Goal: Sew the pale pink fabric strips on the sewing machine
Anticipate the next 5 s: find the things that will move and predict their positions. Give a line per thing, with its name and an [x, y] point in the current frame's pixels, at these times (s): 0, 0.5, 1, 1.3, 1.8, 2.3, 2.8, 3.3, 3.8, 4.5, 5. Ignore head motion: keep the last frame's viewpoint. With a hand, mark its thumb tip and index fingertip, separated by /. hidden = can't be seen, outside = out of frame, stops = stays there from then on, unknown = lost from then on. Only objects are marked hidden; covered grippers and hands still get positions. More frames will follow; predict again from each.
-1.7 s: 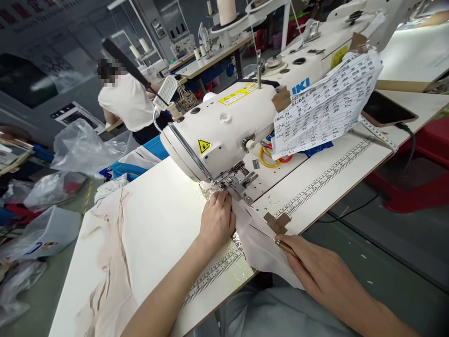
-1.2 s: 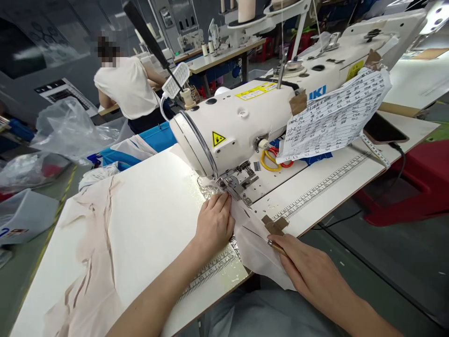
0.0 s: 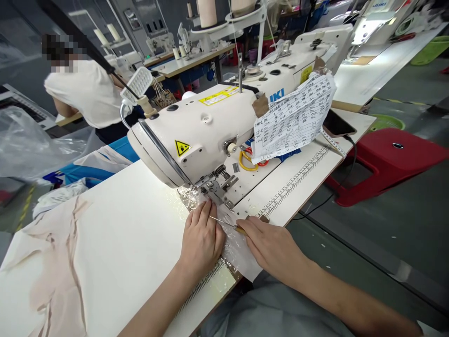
wooden-handled awl: [237, 227] [229, 224] [229, 225] [233, 227] [254, 216] [254, 216] [254, 216] [255, 226] [224, 212] [223, 211] [211, 221]
pale pink fabric strip: [236, 245] [229, 237] [219, 236] [224, 232] [222, 223] [190, 204] [185, 204] [177, 198] [173, 193] [174, 186] [166, 180]
left hand: [217, 225]/[219, 205] [214, 221]/[216, 203] [200, 216]/[208, 202] [217, 221]/[218, 204] [218, 223]/[218, 207] [220, 224]/[219, 207] [222, 225]/[220, 208] [218, 219]/[216, 203] [208, 214]/[212, 200] [203, 211]/[207, 198] [193, 235]/[197, 220]
right hand: [251, 233]/[237, 226] [241, 228]/[230, 223] [240, 230]/[229, 224] [244, 232]/[233, 229] [254, 219]/[247, 216] [254, 220]/[248, 216] [254, 220]/[247, 213] [248, 227]/[237, 221] [221, 223]/[216, 219] [223, 223]/[214, 213] [217, 233]/[212, 222]

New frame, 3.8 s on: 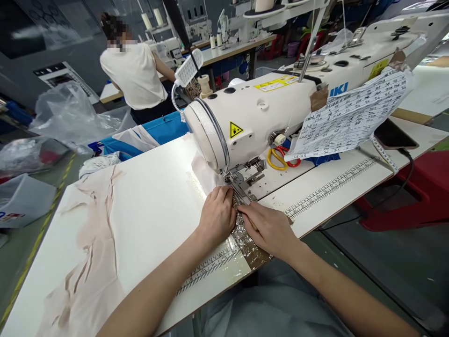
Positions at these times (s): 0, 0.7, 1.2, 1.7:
wooden-handled awl: [248, 204] [245, 203] [234, 209] [238, 208]
pale pink fabric strip: [205, 175] [203, 170] [198, 163] [198, 163]
left hand: [230, 203]/[235, 191] [225, 199]/[230, 188] [214, 218]/[219, 206] [108, 293]/[114, 296]
right hand: [245, 214]/[238, 208] [244, 214]/[236, 203] [240, 221]/[234, 211] [242, 220]/[236, 205]

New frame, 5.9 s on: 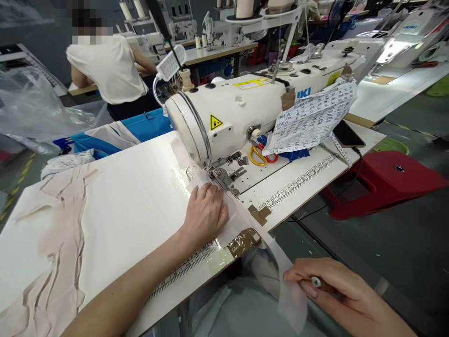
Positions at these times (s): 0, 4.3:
wooden-handled awl: [314, 281] [245, 274]
pale pink fabric strip: [260, 234] [225, 213]
left hand: [224, 203]/[223, 192] [250, 284]/[247, 279]
right hand: [302, 287]/[283, 279] [255, 276]/[239, 259]

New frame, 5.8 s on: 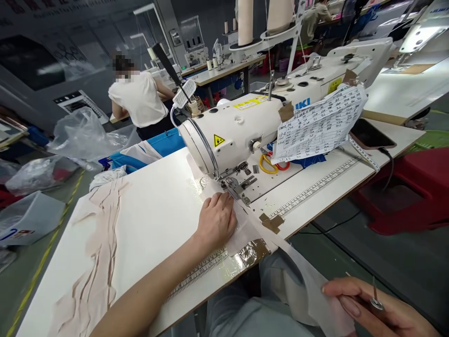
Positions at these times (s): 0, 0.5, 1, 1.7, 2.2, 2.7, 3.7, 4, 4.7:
wooden-handled awl: hidden hidden [327, 266] [294, 258] [288, 259] [300, 265] [243, 266] [230, 260] [241, 201]
pale pink fabric strip: [281, 245] [279, 244] [268, 237] [257, 236] [254, 234] [252, 232] [233, 225] [230, 221] [239, 226]
left hand: [233, 209]/[233, 198] [233, 209]/[231, 196] [238, 210]/[234, 199] [222, 203]/[227, 197] [221, 201]/[227, 193] [228, 208]/[230, 195] [222, 198]/[227, 195] [220, 194]/[223, 194] [220, 194]/[222, 192]

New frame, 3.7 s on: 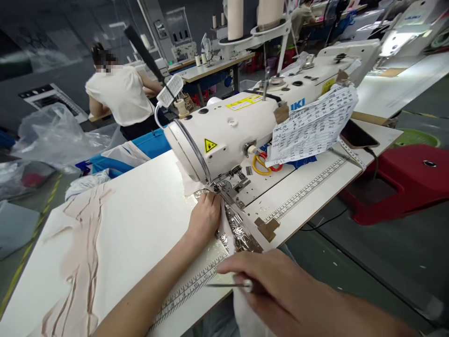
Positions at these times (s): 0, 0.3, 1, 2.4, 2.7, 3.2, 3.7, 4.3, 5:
wooden-handled awl: [242, 286] [227, 274] [236, 205] [262, 249] [303, 282] [305, 270] [287, 259] [274, 239] [262, 231]
pale pink fabric strip: [228, 234] [225, 228] [234, 233] [249, 230] [263, 244] [269, 248] [269, 252] [260, 259] [250, 253]
left hand: [215, 203]/[221, 199] [213, 198]/[217, 199] [214, 198]/[215, 197] [212, 207]/[224, 204] [215, 212]/[226, 205] [219, 218]/[228, 203] [212, 214]/[224, 199] [215, 208]/[224, 200] [213, 209]/[226, 202]
right hand: [248, 285]/[218, 275] [237, 276]/[222, 270] [235, 213]/[230, 210] [270, 250]/[253, 248] [301, 289]/[284, 278] [297, 273]/[287, 271] [283, 264]/[272, 264] [269, 240]/[262, 245] [258, 231]/[254, 240]

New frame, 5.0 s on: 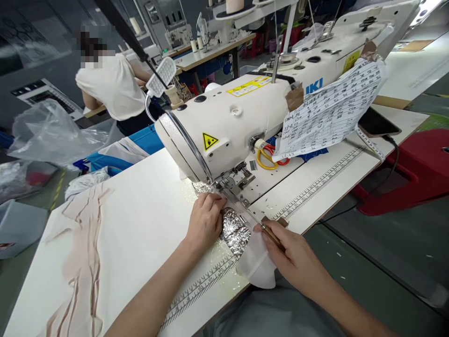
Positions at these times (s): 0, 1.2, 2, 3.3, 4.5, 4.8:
wooden-handled awl: [269, 232] [250, 221] [249, 216] [238, 208] [236, 206] [261, 242]
pale pink fabric strip: [257, 256] [241, 246] [231, 232] [227, 226] [230, 232] [245, 250]
left hand: [216, 208]/[228, 200] [218, 209]/[224, 195] [218, 196]/[219, 199] [217, 195]/[219, 198] [210, 202]/[224, 198] [216, 208]/[229, 202]
right hand: [265, 233]/[260, 242] [251, 222]/[241, 220] [251, 222]/[245, 213] [243, 215]/[235, 209] [244, 214]/[237, 204] [271, 246]/[259, 241]

